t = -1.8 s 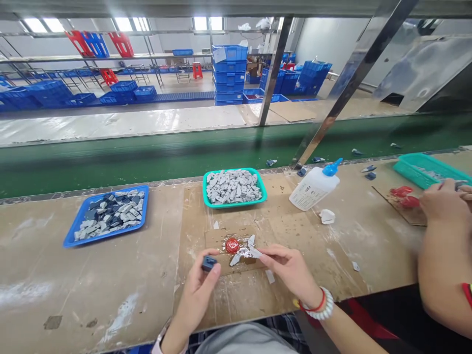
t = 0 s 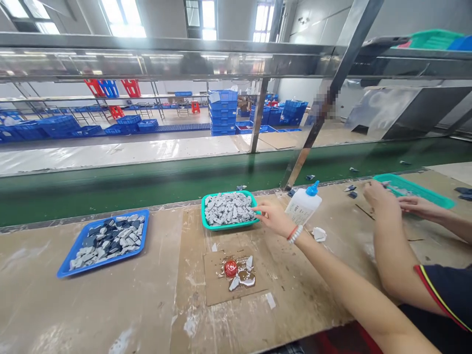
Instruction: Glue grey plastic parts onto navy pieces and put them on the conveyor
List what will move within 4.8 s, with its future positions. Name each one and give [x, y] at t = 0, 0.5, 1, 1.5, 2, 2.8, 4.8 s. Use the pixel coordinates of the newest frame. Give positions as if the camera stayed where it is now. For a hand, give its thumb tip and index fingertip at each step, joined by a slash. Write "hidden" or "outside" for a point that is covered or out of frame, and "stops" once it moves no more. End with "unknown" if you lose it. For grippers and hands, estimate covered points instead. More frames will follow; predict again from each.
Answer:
navy plastic piece: hidden hidden hidden [216, 188] [139, 276] [241, 273] hidden
grey plastic part: hidden hidden [269, 238] [261, 249] [250, 268] [247, 271] hidden

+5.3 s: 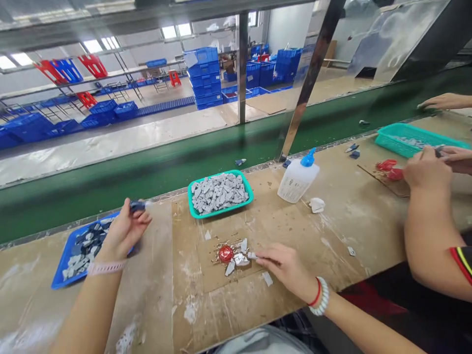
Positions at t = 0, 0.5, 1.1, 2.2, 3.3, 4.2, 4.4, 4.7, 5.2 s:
navy plastic piece: [199, 224] [184, 312] [224, 283] hidden hidden hidden hidden hidden hidden
grey plastic part: [252, 256] [246, 263] [231, 283] hidden hidden hidden hidden hidden hidden
navy plastic piece: hidden hidden hidden hidden [186, 180] [162, 285] [175, 286] [181, 282] [185, 282]
grey plastic part: hidden hidden hidden hidden [271, 251] [275, 259] [274, 259] [272, 267] [264, 255]
right hand: [256, 258]/[252, 258] [254, 267]/[249, 266] [246, 288]/[232, 290] [231, 206]/[230, 204] [262, 232]/[261, 236] [273, 265]/[270, 254] [275, 263]/[267, 248] [272, 265]/[267, 258] [267, 255]/[263, 252]

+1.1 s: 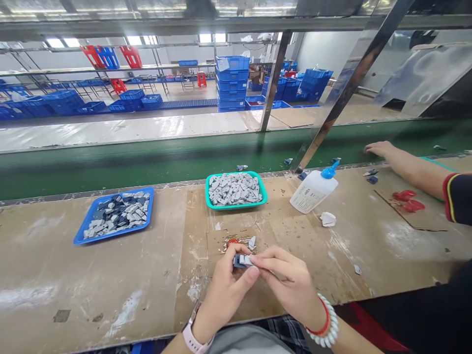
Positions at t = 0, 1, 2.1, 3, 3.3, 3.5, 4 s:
navy plastic piece: hidden hidden [204, 170] [177, 255] [190, 257] [196, 255] [199, 256]
grey plastic part: hidden hidden [281, 247] [282, 257] [282, 255] [281, 261] [273, 250]
right hand: [262, 265]/[249, 264] [247, 200]/[247, 198] [274, 229]/[272, 232] [279, 261]/[278, 252] [284, 258]/[277, 244] [282, 258]/[277, 252] [277, 250]/[272, 247]

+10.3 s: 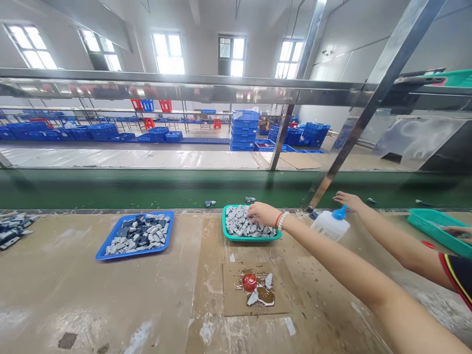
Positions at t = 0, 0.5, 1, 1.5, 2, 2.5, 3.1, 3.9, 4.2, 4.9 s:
grey plastic part: hidden [249, 207] [312, 317] hidden hidden hidden hidden hidden hidden hidden
navy plastic piece: hidden hidden [201, 197] [194, 198] [188, 199] [182, 195] [197, 309] [257, 292] [247, 290] hidden
grey plastic part: hidden hidden hidden hidden hidden [265, 229] [274, 290] [274, 289] [259, 291] hidden
right hand: [247, 219]/[246, 215] [252, 206]/[247, 208] [320, 251]/[315, 252] [328, 291]/[319, 280] [260, 219]/[258, 223] [269, 230]/[270, 230] [283, 298]/[273, 297] [285, 300]/[280, 293] [271, 315]/[251, 310] [254, 224]/[258, 227]

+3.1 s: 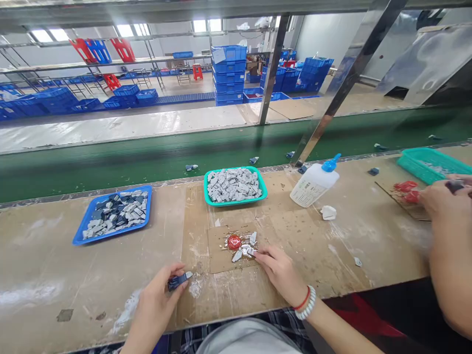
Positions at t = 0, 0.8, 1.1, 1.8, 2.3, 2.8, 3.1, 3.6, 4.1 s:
navy plastic piece: [178, 280] [229, 264] [220, 263] hidden hidden hidden hidden hidden hidden
grey plastic part: [251, 252] [243, 262] [231, 263] hidden hidden hidden hidden hidden hidden
navy plastic piece: hidden hidden hidden hidden [152, 171] [156, 170] [164, 232] [188, 260] [214, 262]
grey plastic part: hidden hidden hidden hidden [255, 200] [273, 224] [271, 231] [249, 250] [260, 245]
left hand: [187, 283]/[184, 268] [243, 276]/[240, 261] [228, 260]/[235, 268] unknown
right hand: [259, 258]/[251, 258] [254, 271]/[249, 266] [240, 286]/[221, 285] [231, 191]/[237, 194] [258, 201]/[252, 203] [276, 226]/[269, 221] [274, 236]/[267, 231] [262, 257]/[249, 254] [268, 247]/[259, 244]

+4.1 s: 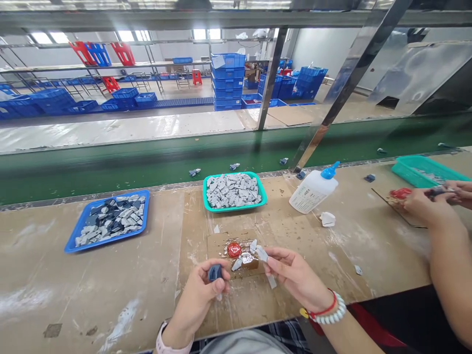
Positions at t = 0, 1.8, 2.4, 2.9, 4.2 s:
navy plastic piece: hidden hidden [151, 176] [159, 187] [210, 277]
grey plastic part: hidden [244, 196] [265, 242] [253, 256] [250, 264]
right hand: [270, 256]/[261, 252] [246, 193]/[243, 196] [267, 248]/[264, 242] [262, 260]/[252, 258] [260, 271]/[249, 266]

